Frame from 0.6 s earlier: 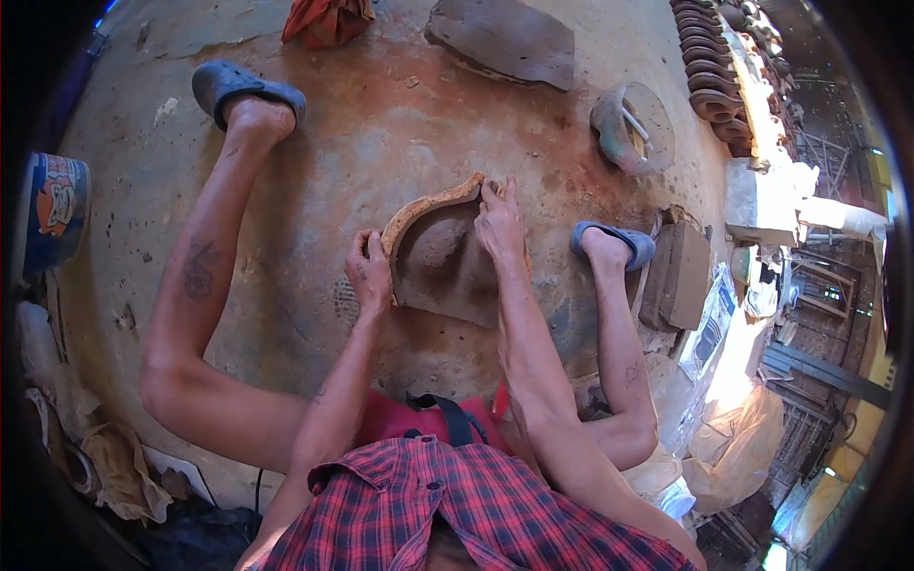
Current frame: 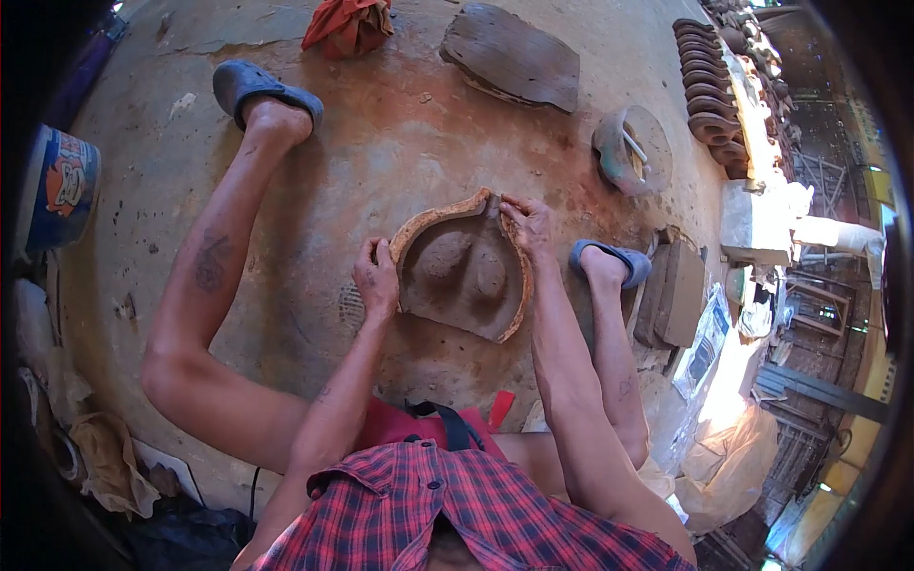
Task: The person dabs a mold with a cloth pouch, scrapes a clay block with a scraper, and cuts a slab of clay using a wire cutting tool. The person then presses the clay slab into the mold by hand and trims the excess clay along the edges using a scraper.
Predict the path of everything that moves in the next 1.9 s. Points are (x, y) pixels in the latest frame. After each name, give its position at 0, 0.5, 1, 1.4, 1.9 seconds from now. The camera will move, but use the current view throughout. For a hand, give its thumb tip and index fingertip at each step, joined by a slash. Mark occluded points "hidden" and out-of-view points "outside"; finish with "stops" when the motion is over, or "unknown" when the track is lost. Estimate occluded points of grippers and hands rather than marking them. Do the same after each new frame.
small bit of clay: hidden hidden (492, 202) (549, 212) (455, 345)
left hand: (381, 241)/(384, 243) (382, 241)/(385, 243) (381, 241)/(384, 244) (378, 237)/(379, 236) (463, 323)/(463, 299)
right hand: (501, 204)/(502, 194) (510, 194)/(509, 187) (486, 190)/(490, 185) (542, 201)/(539, 197) (473, 349)/(469, 338)

